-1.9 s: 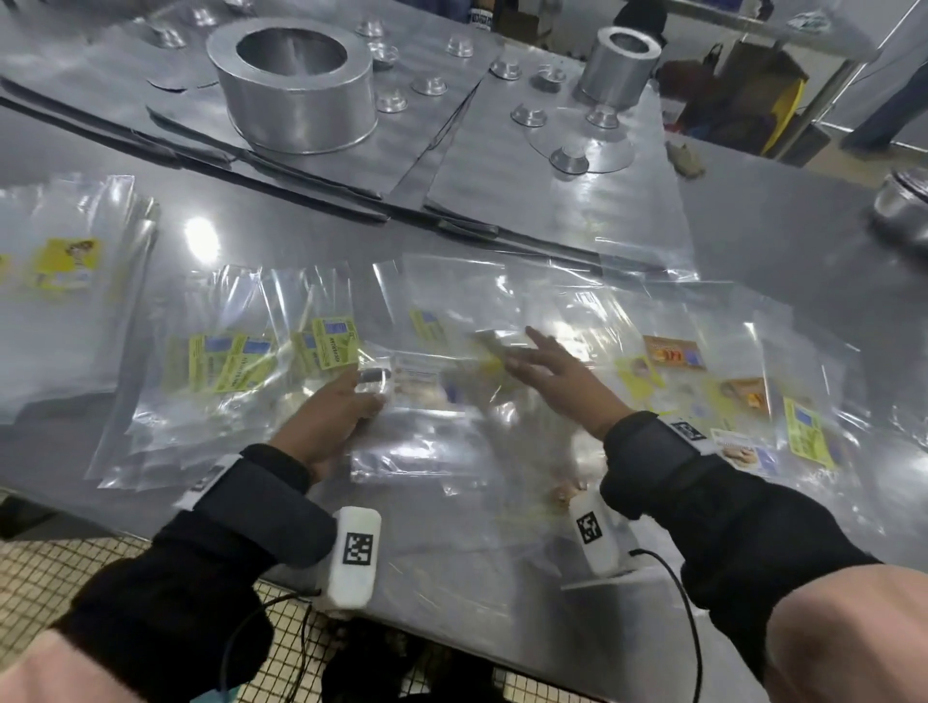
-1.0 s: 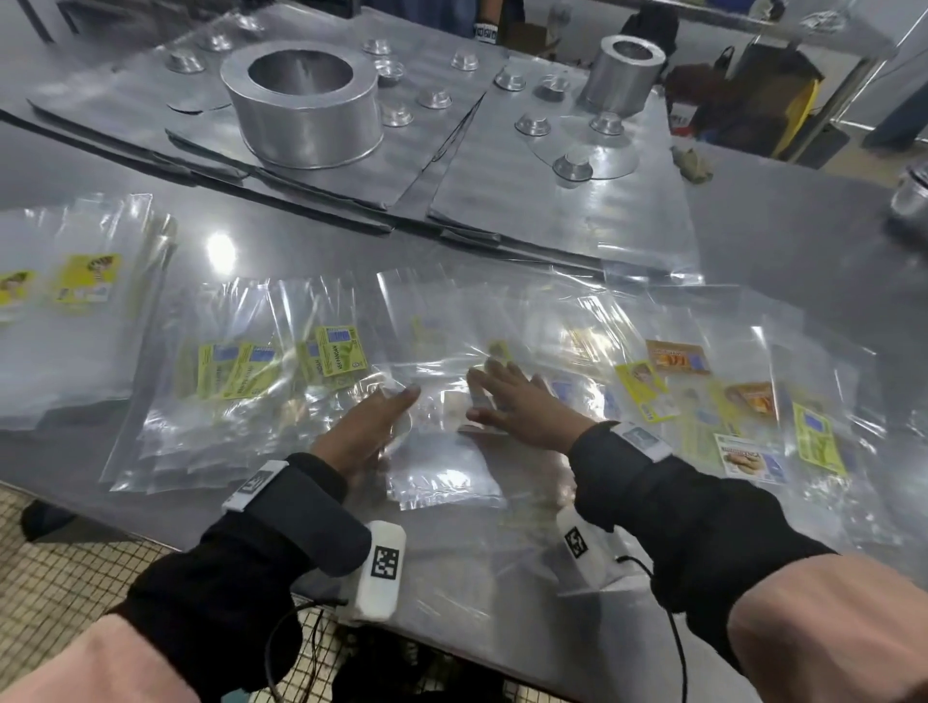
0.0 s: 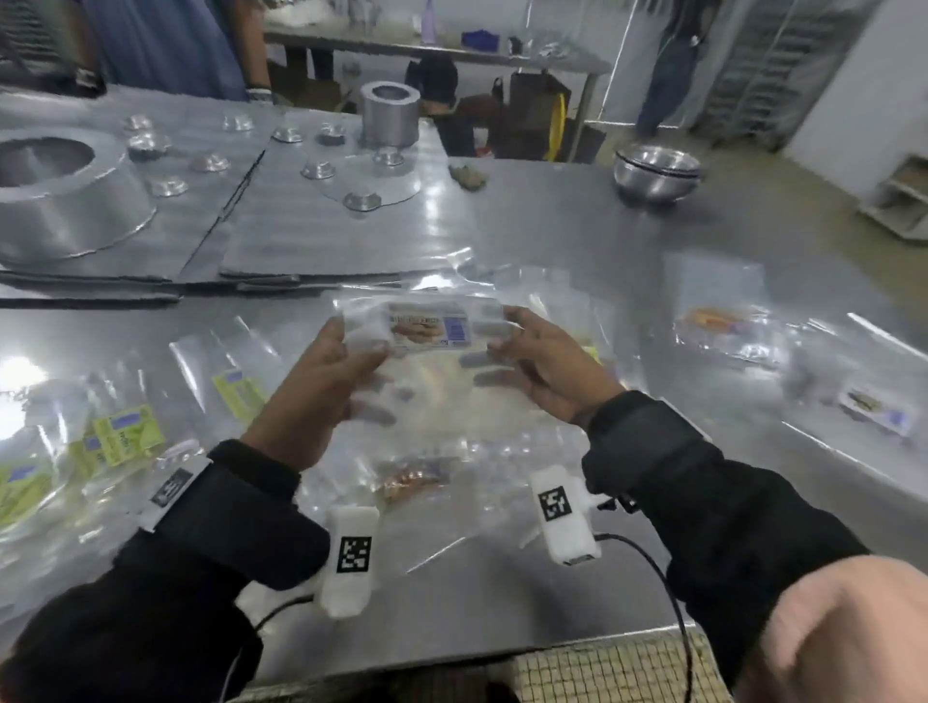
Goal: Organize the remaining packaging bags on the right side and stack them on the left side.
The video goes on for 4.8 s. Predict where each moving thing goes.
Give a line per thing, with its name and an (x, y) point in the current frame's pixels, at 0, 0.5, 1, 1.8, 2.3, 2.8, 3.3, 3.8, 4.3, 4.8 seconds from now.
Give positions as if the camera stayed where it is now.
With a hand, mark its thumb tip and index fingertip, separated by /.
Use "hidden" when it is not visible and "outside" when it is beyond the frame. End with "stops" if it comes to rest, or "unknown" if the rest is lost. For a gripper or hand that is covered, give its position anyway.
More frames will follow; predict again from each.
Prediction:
clear bags with white label: (431, 355) (801, 332) (837, 417) (851, 414) stops
clear bag with orange label: (537, 354) (537, 354) (537, 354) (537, 354) (537, 354) (537, 354) (531, 358) (526, 362) (521, 370) (537, 377)
left hand: (380, 341)/(378, 330) (827, 315)/(804, 288) (836, 395)/(822, 374) (747, 412)/(722, 378) (514, 418)/(494, 393) (500, 420)/(482, 402) (494, 370)/(477, 378) (380, 409)/(355, 389) (494, 386)/(485, 370) (512, 378)/(473, 363)
right hand: (483, 346)/(474, 316) (914, 348)/(927, 315) outside (804, 431)/(836, 401) (558, 411)/(568, 370) (535, 427)/(539, 401) (536, 402)/(526, 387) (515, 364)/(536, 335) (547, 386)/(549, 362) (533, 390)/(556, 339)

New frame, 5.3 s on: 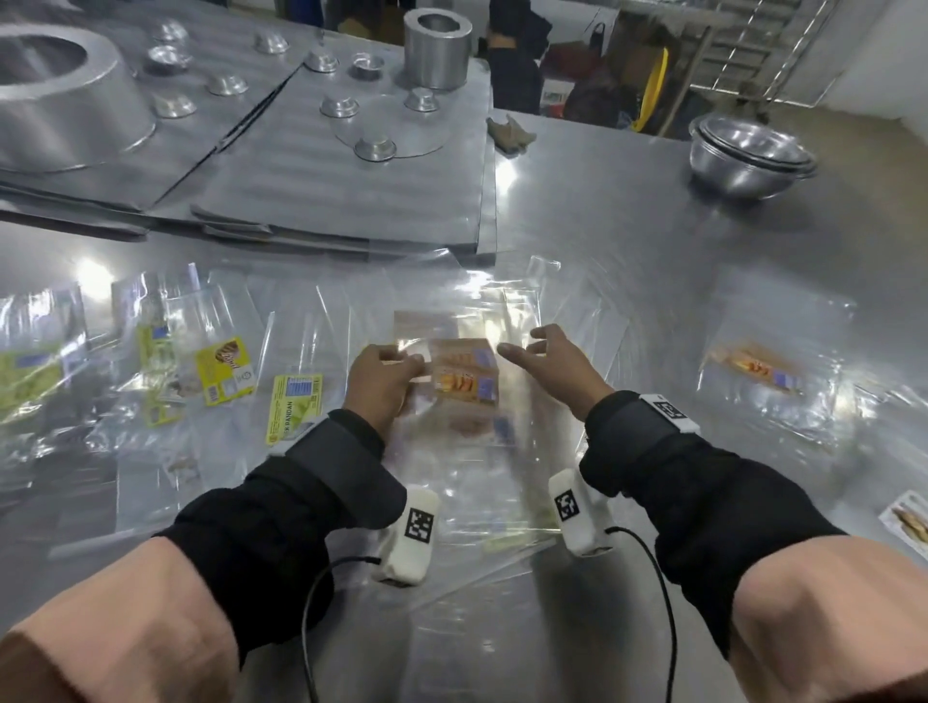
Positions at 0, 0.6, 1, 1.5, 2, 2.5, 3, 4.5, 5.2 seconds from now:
clear bag with orange label: (465, 388) (520, 366) (564, 383) (555, 393) (626, 373) (736, 367) (740, 361) stops
clear bag with orange label: (426, 328) (429, 328) (432, 333) (529, 352) (635, 369) (747, 362) (776, 367) hidden hidden
clear bag with white label: hidden hidden hidden hidden hidden hidden hidden (237, 390) (144, 488)
left hand: (419, 358)/(410, 354) (437, 327)/(430, 337) (429, 349)/(414, 331) (515, 371)/(504, 363) (553, 387)/(536, 340) (567, 401)/(549, 347) (517, 396)/(493, 351) (179, 358)/(163, 299) (77, 460)/(60, 416)
right hand: (497, 343)/(529, 335) (553, 364)/(553, 345) (597, 382)/(599, 365) (603, 363)/(590, 375) (676, 358)/(682, 337) (797, 367)/(816, 352) (626, 372)/(633, 354) (325, 356)/(343, 281) (300, 455)/(334, 364)

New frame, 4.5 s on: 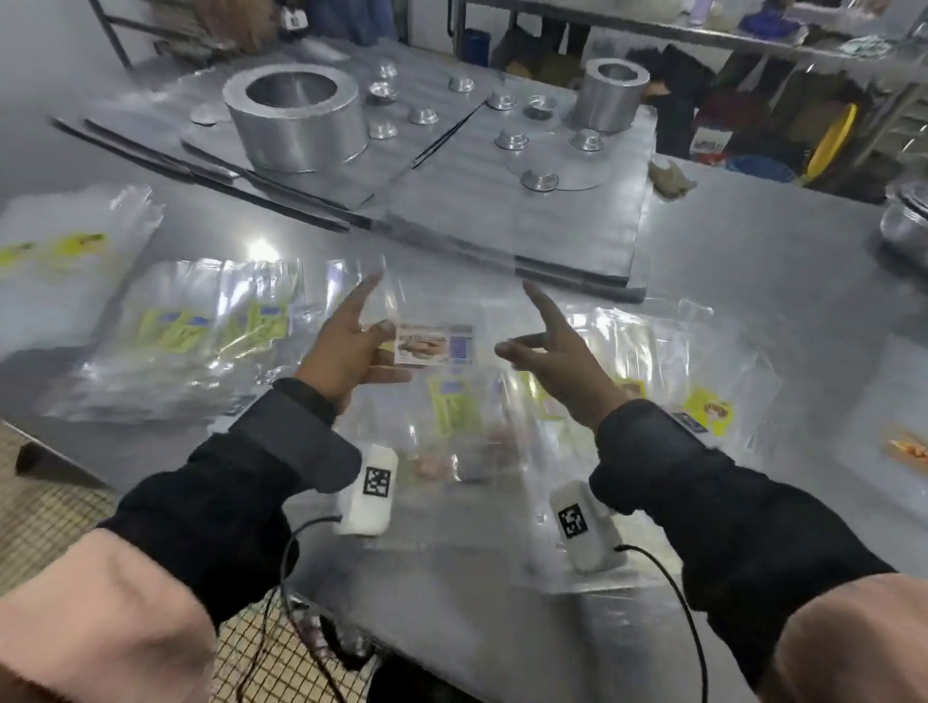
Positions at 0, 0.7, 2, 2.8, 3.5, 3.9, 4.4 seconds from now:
clear bag with white label: (434, 362) (337, 425) (390, 426) (390, 426) (418, 385) (502, 377) (865, 444)
clear bag with green label: (454, 404) (459, 399) (355, 323) (218, 318) (215, 326) stops
left hand: (396, 327)/(393, 279) (297, 391)/(289, 356) (334, 334)/(315, 290) (225, 323)/(232, 295) (385, 350)/(386, 371) (463, 332)/(465, 305) (869, 399)/(868, 355)
right hand: (505, 350)/(528, 289) (452, 432)/(490, 361) (380, 344)/(382, 296) (367, 395)/(382, 332) (399, 407)/(420, 355) (538, 364)/(546, 369) (907, 500)/(927, 466)

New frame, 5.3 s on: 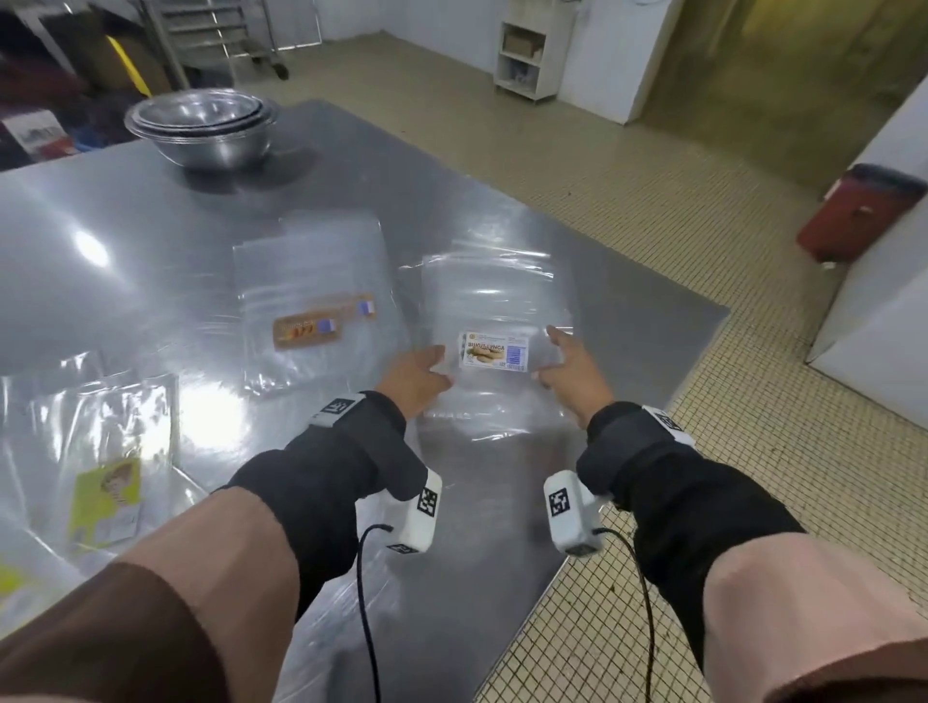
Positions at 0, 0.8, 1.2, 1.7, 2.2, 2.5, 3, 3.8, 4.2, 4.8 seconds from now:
clear bag with yellow label: (106, 500) (106, 500) (106, 500) (106, 500) (106, 500) (106, 500) (106, 500) (139, 466) outside outside
left hand: (448, 380)/(438, 348) (199, 578)/(182, 508) outside outside outside outside outside outside outside outside
right hand: (537, 378)/(548, 328) (293, 550)/(301, 463) (14, 700)/(79, 580) (35, 634)/(47, 574) outside outside outside (156, 522)/(199, 464) outside (46, 578)/(37, 560)

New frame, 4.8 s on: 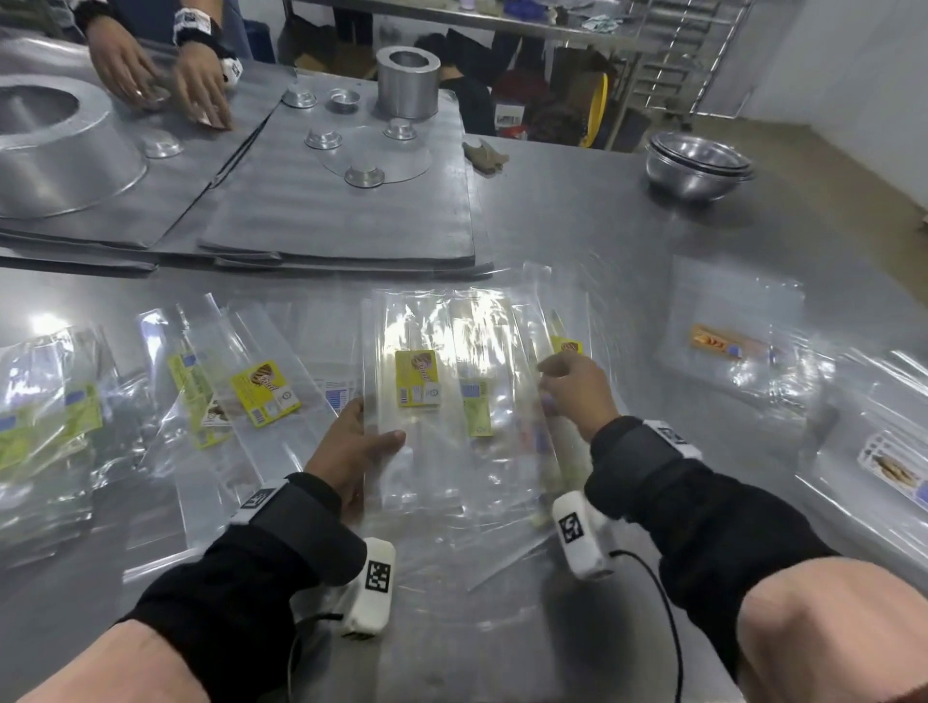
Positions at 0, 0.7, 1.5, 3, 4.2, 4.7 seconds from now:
clear bags with yellow label: (418, 384) (423, 385) (437, 383) outside outside outside
clear bag with yellow label: (418, 380) (422, 381) (435, 380) outside hidden hidden
left hand: (404, 439)/(401, 403) (407, 441)/(400, 397) (405, 423)/(390, 389) outside (252, 446)/(229, 415) (264, 418)/(244, 415)
right hand: (547, 381)/(541, 369) (589, 341)/(608, 339) (459, 390)/(481, 391) outside (315, 439)/(338, 389) (312, 426)/(322, 388)

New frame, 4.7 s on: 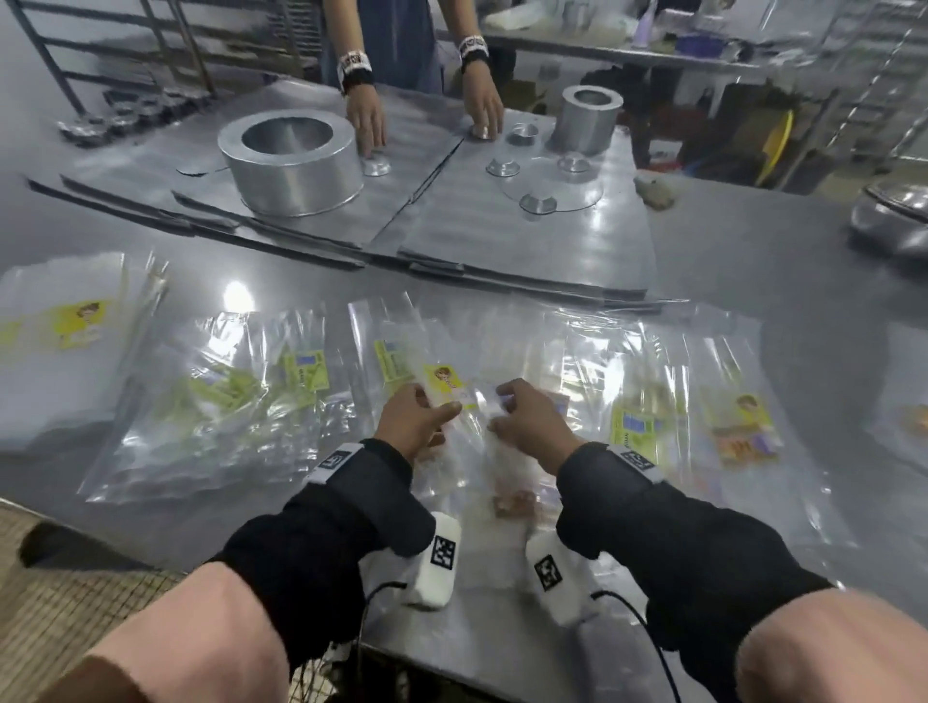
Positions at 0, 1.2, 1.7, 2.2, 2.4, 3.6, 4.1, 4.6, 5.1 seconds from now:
clear bag with yellow label: (447, 390) (56, 331) stops
clear bags with white label: hidden hidden hidden (434, 394) (447, 392) (397, 453) (378, 461) stops
left hand: (456, 409)/(441, 402) (38, 356)/(9, 333) (248, 323)/(241, 295) (392, 370)/(381, 370) (414, 352)/(412, 377) (364, 447)/(365, 443) (324, 464)/(341, 432) (358, 452)/(357, 430) (346, 410)/(361, 420)
right hand: (490, 425)/(499, 392) (369, 375)/(408, 356) (393, 394)/(432, 352) (465, 408)/(457, 388) (468, 416)/(467, 389) (424, 448)/(430, 394) (495, 369)/(499, 354) (440, 449)/(453, 392) (416, 416)/(423, 394)

